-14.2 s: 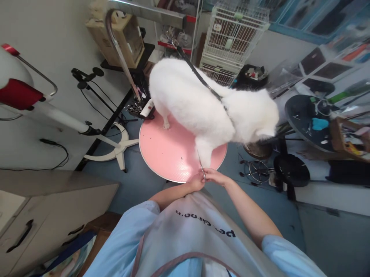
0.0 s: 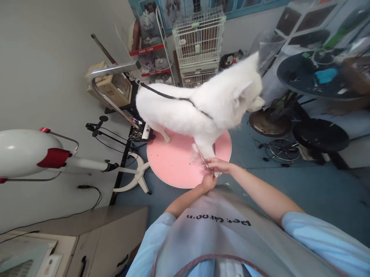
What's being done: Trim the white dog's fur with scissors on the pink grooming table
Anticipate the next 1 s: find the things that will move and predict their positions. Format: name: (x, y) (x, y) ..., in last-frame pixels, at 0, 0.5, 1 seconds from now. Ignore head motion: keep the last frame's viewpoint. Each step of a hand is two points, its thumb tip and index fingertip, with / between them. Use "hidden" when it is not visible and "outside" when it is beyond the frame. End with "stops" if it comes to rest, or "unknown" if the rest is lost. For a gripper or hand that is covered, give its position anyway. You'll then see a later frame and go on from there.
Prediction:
silver grooming scissors: (203, 158) (199, 155) (222, 166)
left hand: (217, 176)/(217, 174) (216, 176)/(216, 176) (203, 173)/(203, 171)
right hand: (207, 168)/(202, 164) (202, 165)/(199, 160) (217, 174)/(218, 173)

